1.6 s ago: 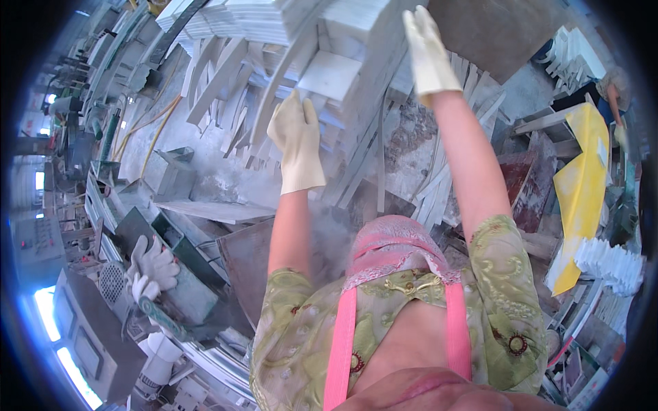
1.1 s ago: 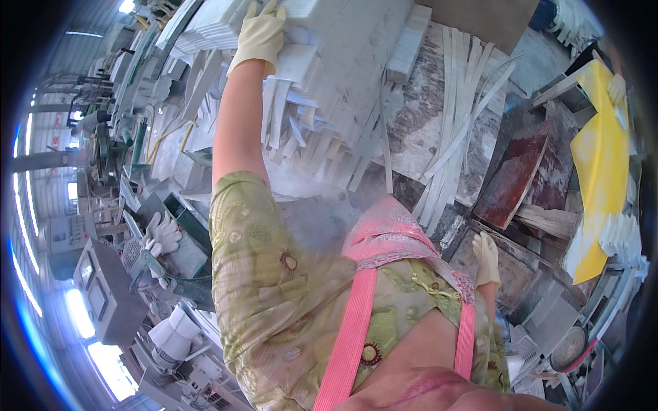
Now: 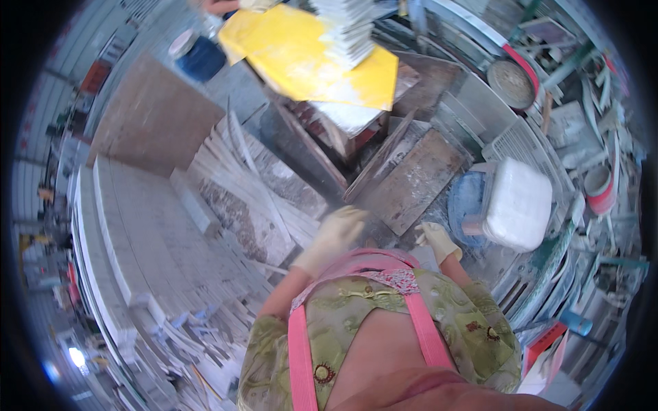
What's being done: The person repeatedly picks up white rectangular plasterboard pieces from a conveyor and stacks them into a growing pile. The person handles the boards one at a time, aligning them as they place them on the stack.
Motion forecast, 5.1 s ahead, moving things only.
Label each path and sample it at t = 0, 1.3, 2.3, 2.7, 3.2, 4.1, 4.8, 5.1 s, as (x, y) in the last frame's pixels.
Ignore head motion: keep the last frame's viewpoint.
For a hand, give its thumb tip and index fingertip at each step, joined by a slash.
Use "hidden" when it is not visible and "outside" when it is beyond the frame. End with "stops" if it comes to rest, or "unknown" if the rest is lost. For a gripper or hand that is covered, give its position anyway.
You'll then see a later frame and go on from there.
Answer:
small stack of white tiles: hidden hidden hidden (495, 46) (481, 33) (369, 77) (338, 104) (331, 110)
left hand: (357, 226)/(361, 216) (454, 74)/(456, 76) (487, 43)/(485, 46) (462, 43)/(461, 47) (457, 47)/(453, 53) (374, 71)/(362, 87) (350, 95)/(338, 109) (337, 96)/(324, 109)
right hand: (422, 224)/(416, 230) (508, 111)/(504, 117) (499, 57)/(496, 45) (501, 52)/(495, 41) (487, 49)/(480, 30) (367, 86)/(357, 77) (473, 29)/(467, 21) (474, 38)/(467, 23)

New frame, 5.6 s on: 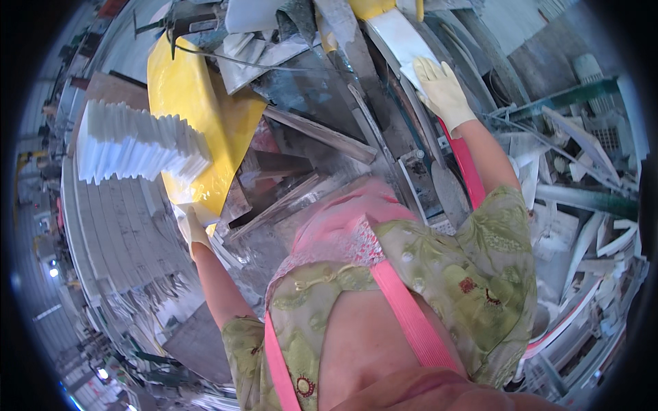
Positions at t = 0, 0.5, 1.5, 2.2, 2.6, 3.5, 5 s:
white square tile: (430, 78) (418, 52) hidden hidden hidden hidden hidden
white square tile: hidden hidden hidden (389, 27) (412, 57) (434, 86) (201, 185)
right hand: (423, 93)/(418, 62) (412, 59)/(420, 53) (218, 208)/(216, 186) (374, 29)/(394, 18) (401, 66)/(418, 46) (444, 127)/(447, 98) (189, 197)/(196, 180)

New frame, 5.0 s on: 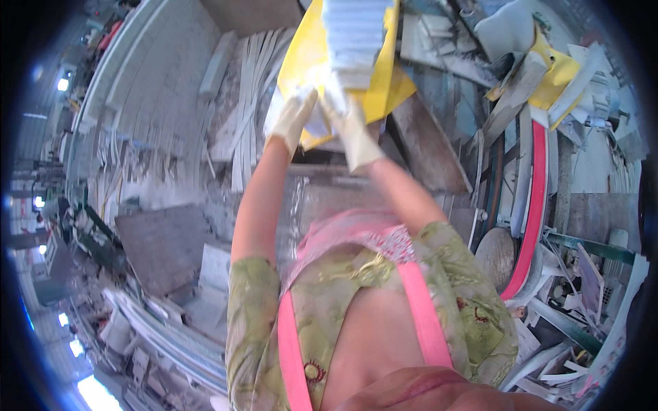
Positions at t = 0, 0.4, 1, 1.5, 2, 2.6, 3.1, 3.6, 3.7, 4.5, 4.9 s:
small stack of white tiles: (314, 111) (307, 105) (292, 118) (301, 116) (307, 107) (313, 105) (316, 110) (315, 111) (311, 111) (211, 153) (210, 152)
white square tile: hidden (545, 116) (537, 114) (539, 161) (541, 165) hidden hidden hidden hidden hidden hidden
yellow plastic sheet: (339, 62) (339, 62) (339, 62) (339, 62) (339, 62) (339, 62) (339, 62) (339, 62) (338, 69) (330, 77) (321, 73)
left hand: (314, 98)/(310, 91) (324, 99)/(298, 96) (299, 107)/(268, 102) (305, 104)/(282, 98) (320, 102)/(305, 91) (314, 99)/(301, 99) (342, 109)/(309, 96) (334, 98)/(321, 101) (321, 102)/(312, 99) (200, 154)/(207, 149) (198, 152)/(206, 147)
right hand: (318, 97)/(329, 89) (351, 126)/(353, 101) (519, 106)/(537, 113) (523, 167)/(539, 159) (534, 170)/(537, 163) (324, 102)/(327, 94) (326, 117)/(326, 103) (349, 124)/(351, 109) (370, 110)/(366, 105) (329, 121)/(335, 123) (350, 103)/(352, 96)

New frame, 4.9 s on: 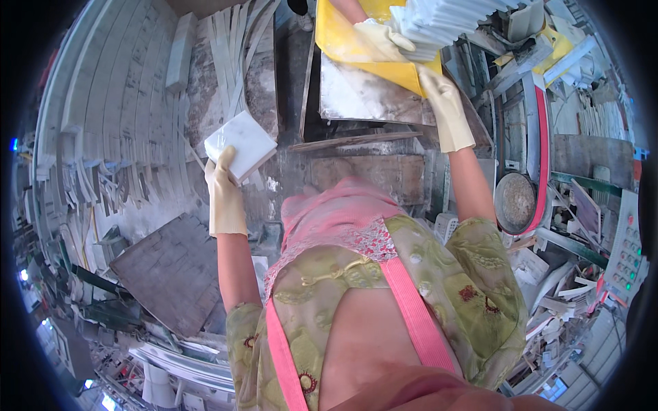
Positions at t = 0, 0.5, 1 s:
right hand: (422, 76)/(414, 68) (420, 59)/(453, 35) (392, 59)/(424, 35)

